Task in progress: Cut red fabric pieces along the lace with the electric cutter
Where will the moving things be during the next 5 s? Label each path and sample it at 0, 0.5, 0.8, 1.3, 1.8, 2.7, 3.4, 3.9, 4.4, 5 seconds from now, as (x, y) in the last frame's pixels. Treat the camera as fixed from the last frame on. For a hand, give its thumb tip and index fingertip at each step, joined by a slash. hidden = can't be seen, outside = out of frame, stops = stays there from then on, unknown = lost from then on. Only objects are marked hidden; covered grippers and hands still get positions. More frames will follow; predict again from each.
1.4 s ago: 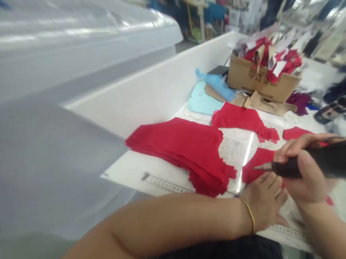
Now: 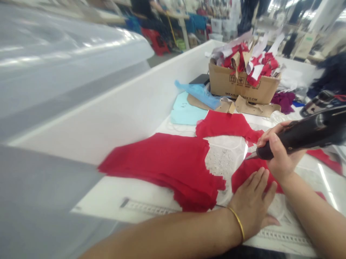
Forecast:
black electric cutter: (305, 134) (303, 142) (298, 143) (317, 127) (319, 128) (343, 132) (337, 156) (319, 184) (336, 186) outside
left hand: (281, 226)/(274, 181) (280, 224)/(272, 182) (280, 222)/(272, 182) (278, 213)/(270, 174) (274, 203)/(267, 171) (275, 200)/(267, 169) (254, 163)/(263, 156) (261, 172)/(266, 167) (259, 172)/(270, 166) (255, 175)/(272, 170)
right hand: (266, 135)/(280, 124) (261, 146)/(276, 132) (256, 146)/(268, 139) (282, 127)/(295, 120) (282, 126)/(292, 124) (313, 125)/(324, 124) (311, 149)/(326, 139) (278, 176)/(286, 179) (299, 176)/(314, 162) (316, 175)/(333, 164)

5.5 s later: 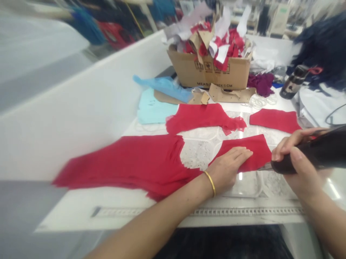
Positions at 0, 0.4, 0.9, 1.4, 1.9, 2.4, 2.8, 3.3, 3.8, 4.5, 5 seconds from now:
black electric cutter: (320, 151) (328, 154) (338, 152) outside outside outside outside hidden hidden hidden outside
red fabric piece: (253, 148) (253, 148) (253, 148) (253, 148) (253, 148) (253, 148) (253, 148) (242, 157) (182, 127) (132, 159) (132, 159)
left hand: (234, 164)/(254, 156) (237, 170)/(259, 160) (248, 168)/(271, 159) (254, 172)/(281, 164) (252, 171)/(279, 165) (224, 160)/(237, 152) (217, 162)/(209, 167) (208, 158)/(202, 163) (115, 113)/(123, 105) (83, 165)/(106, 160) (182, 141)/(192, 144)
right hand: (286, 147)/(302, 135) (301, 148)/(316, 135) (313, 145)/(325, 134) (321, 144)/(341, 135) (323, 145)/(345, 135) (322, 141)/(337, 137) (333, 136)/outside unknown

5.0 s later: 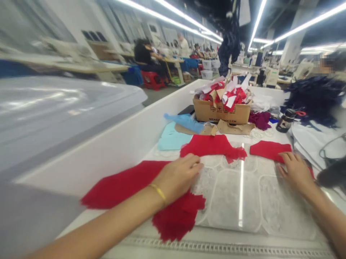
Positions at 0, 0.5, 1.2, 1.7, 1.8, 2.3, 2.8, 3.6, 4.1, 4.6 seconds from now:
red fabric piece: (270, 150) (271, 151) (273, 151) (255, 186) (250, 190) (247, 188) (243, 180) (251, 188) (246, 192) (245, 197)
left hand: (193, 169)/(199, 171) (248, 157)/(251, 155) (252, 148)/(251, 152) (238, 158)/(224, 168) (231, 164)/(219, 171) (227, 189)/(233, 184) (257, 209)/(257, 203) (245, 191)/(251, 185) (252, 221)/(258, 207) (239, 159)/(239, 162)
right hand: (279, 163)/(277, 156) (282, 162)/(281, 163) (282, 159)/(283, 164) (277, 172)/(276, 175) (273, 175)/(273, 175) (275, 171)/(274, 168) (279, 167)/(277, 166) (279, 168)/(276, 168) (278, 170)/(276, 168) (279, 167)/(278, 166)

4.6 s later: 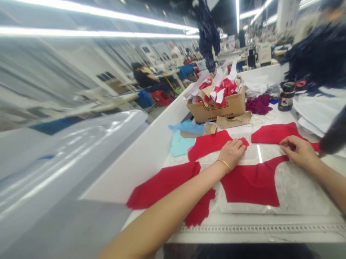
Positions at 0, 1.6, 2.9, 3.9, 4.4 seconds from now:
black electric cutter: (335, 135) (335, 135) (337, 137) (329, 113) (331, 118)
sheer red mesh piece: (211, 144) (235, 218) (243, 177) stops
left hand: (241, 148)/(242, 151) (225, 192)/(216, 196) (277, 193)/(276, 172) (300, 192)/(289, 164) (300, 191)/(289, 163)
right hand: (282, 147)/(281, 146) (287, 173)/(302, 183) (341, 132)/(320, 126) (294, 124)/(300, 119) (299, 124)/(306, 118)

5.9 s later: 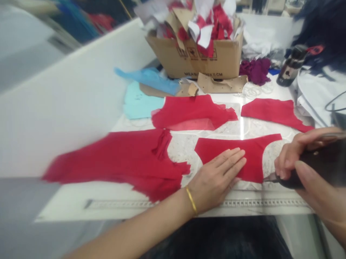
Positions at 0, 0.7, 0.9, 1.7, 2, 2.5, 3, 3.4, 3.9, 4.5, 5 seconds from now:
black electric cutter: hidden (247, 160) (226, 162) (218, 177) (235, 182) (260, 188) (271, 180) (232, 103) (206, 84) (195, 107) (193, 122)
left hand: (236, 178)/(247, 160) (200, 167)/(219, 159) (203, 166)/(218, 157) (196, 166)/(215, 155) (194, 165)/(213, 155) (192, 165)/(212, 154) (190, 170)/(211, 158) (193, 176)/(210, 166) (195, 175)/(208, 166) (195, 176)/(208, 167) (197, 190)/(207, 187)

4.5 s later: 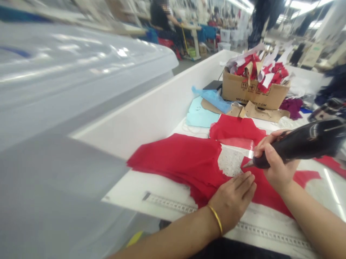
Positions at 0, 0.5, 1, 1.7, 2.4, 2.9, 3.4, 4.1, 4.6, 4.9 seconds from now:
black electric cutter: (303, 142) (310, 154) (317, 169) (327, 173) (334, 139) (327, 139) (343, 145) outside outside outside
left hand: (247, 192)/(255, 186) (256, 208)/(258, 207) (255, 210)/(256, 212) (254, 213)/(256, 213) (273, 187)/(274, 183) (269, 182)/(271, 180) (278, 190)/(275, 180) (282, 202)/(286, 192) (296, 201)/(300, 196) (293, 202)/(298, 198)
right hand: (263, 144)/(273, 137) (270, 152)/(280, 146) (277, 164)/(289, 158) (278, 168)/(290, 159) (292, 138)/(303, 133) (283, 138)/(295, 133) (308, 140)/(317, 136) (324, 147)/(334, 142) (330, 150)/(343, 146) (329, 150)/(342, 145)

